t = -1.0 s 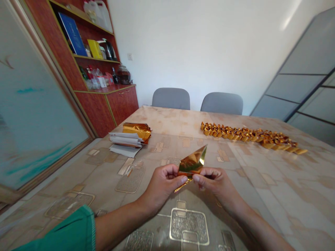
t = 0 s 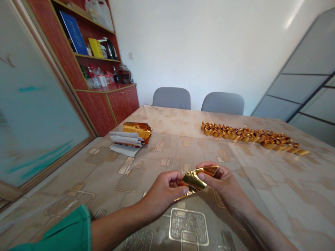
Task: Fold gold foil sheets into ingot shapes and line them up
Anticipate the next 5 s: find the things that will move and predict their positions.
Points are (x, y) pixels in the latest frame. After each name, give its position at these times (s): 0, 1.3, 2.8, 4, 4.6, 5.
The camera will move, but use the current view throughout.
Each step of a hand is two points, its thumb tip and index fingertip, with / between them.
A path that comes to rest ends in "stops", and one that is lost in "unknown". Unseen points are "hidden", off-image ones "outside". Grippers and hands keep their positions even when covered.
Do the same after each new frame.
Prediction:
gold foil sheet: (195, 181) (196, 207) (198, 201) stops
right hand: (198, 175)/(198, 172) (206, 222)/(204, 226) (201, 200)/(204, 204) (200, 196)/(203, 200) (199, 194)/(203, 199) (200, 199)/(203, 198)

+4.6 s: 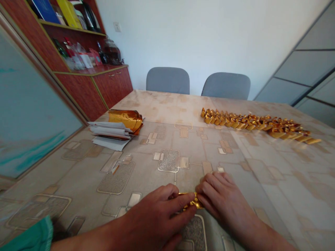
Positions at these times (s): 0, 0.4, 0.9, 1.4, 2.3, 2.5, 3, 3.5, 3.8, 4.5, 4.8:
left hand: (178, 233)/(200, 215) (178, 232)/(201, 216) (177, 233)/(201, 215) (180, 234)/(201, 213) outside/(193, 217) outside/(192, 218) outside/(192, 219) outside/(197, 217) outside/(198, 214) outside/(197, 217) outside/(200, 215)
right hand: (197, 192)/(201, 196) (198, 196)/(201, 195) (218, 209)/(206, 194) (213, 228)/(201, 203) (213, 241)/(197, 211) (215, 241)/(198, 211) (214, 235)/(199, 208) (217, 227)/(203, 207) (218, 215)/(204, 207) (214, 206)/(206, 198) (204, 196)/(209, 200)

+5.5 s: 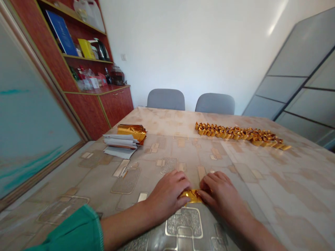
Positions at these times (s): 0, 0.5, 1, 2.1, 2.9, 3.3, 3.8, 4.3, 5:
gold foil sheet: (192, 196) (187, 189) (192, 183) (191, 188) (190, 190) (189, 191) (186, 178) (185, 180) (182, 172)
left hand: (190, 198)/(189, 196) (188, 194)/(186, 193) (184, 182)/(183, 190) (186, 188)/(191, 193) (191, 193)/(189, 198) (188, 194)/(186, 199) (184, 179)/(181, 187) (187, 176)/(183, 178) (186, 180)/(181, 175)
right hand: (201, 191)/(204, 194) (191, 191)/(192, 194) (201, 176)/(203, 180) (197, 183)/(198, 192) (190, 189)/(194, 198) (189, 191)/(192, 198) (209, 164)/(212, 172) (192, 188)/(184, 187) (190, 188)/(189, 188)

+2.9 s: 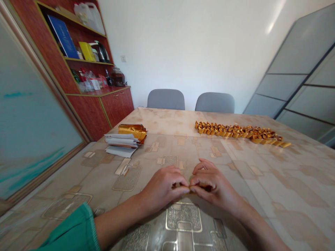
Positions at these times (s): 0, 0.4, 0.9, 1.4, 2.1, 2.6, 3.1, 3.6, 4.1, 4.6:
gold foil sheet: (189, 186) (189, 187) (185, 175) (184, 177) (181, 169) (184, 169) (180, 171) (184, 166) (186, 168) (186, 170)
left hand: (190, 189)/(188, 194) (187, 190)/(185, 195) (183, 176)/(180, 183) (186, 172)/(182, 174) (185, 177)/(180, 172) (187, 177)/(182, 171) (183, 172)/(177, 170) (187, 173)/(180, 175) (187, 173)/(180, 176) (189, 177)/(185, 178)
right hand: (189, 185)/(193, 194) (188, 187)/(191, 194) (208, 161)/(210, 168) (191, 184)/(184, 183) (189, 184)/(188, 184) (192, 172)/(193, 179) (187, 187)/(184, 187) (189, 174)/(193, 179) (186, 178)/(193, 182) (185, 180)/(192, 183)

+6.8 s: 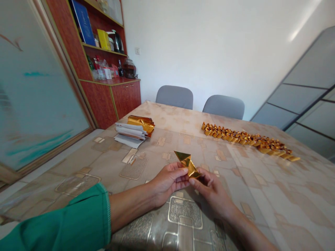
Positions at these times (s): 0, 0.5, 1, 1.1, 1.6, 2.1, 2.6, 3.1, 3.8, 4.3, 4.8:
gold foil sheet: (188, 166) (189, 167) (193, 162) (193, 165) (194, 174) (194, 184) (187, 178) (189, 174) (193, 168) stops
left hand: (191, 171)/(188, 167) (192, 172)/(186, 169) (190, 170)/(196, 171) (189, 172)/(198, 170) (194, 175)/(194, 179) (196, 180)/(194, 183) (187, 168)/(185, 167) (192, 171)/(183, 170) (195, 171)/(187, 172) (196, 173)/(189, 173) (197, 175)/(189, 175)
right hand: (190, 179)/(188, 179) (196, 173)/(199, 183) (199, 170)/(202, 180) (200, 170)/(202, 179) (196, 176)/(197, 178) (199, 174)/(202, 180) (196, 182)/(187, 174) (192, 188)/(186, 186) (197, 171)/(199, 179) (197, 171)/(199, 178) (194, 174)/(197, 179)

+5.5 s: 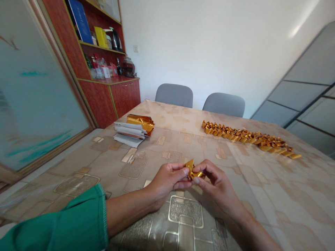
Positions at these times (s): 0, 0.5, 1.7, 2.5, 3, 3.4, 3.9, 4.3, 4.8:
left hand: (195, 170)/(193, 172) (196, 171)/(195, 176) (194, 170)/(194, 173) (193, 167)/(191, 170) (195, 169)/(196, 171) (195, 171)/(198, 172) (189, 163)/(191, 162) (187, 161)/(186, 162) (190, 164)/(190, 164)
right hand: (193, 177)/(193, 176) (194, 176)/(199, 173) (195, 175)/(196, 172) (198, 171)/(198, 175) (194, 171)/(198, 178) (193, 172)/(196, 179) (196, 175)/(198, 167) (200, 175)/(197, 176) (196, 184)/(193, 181)

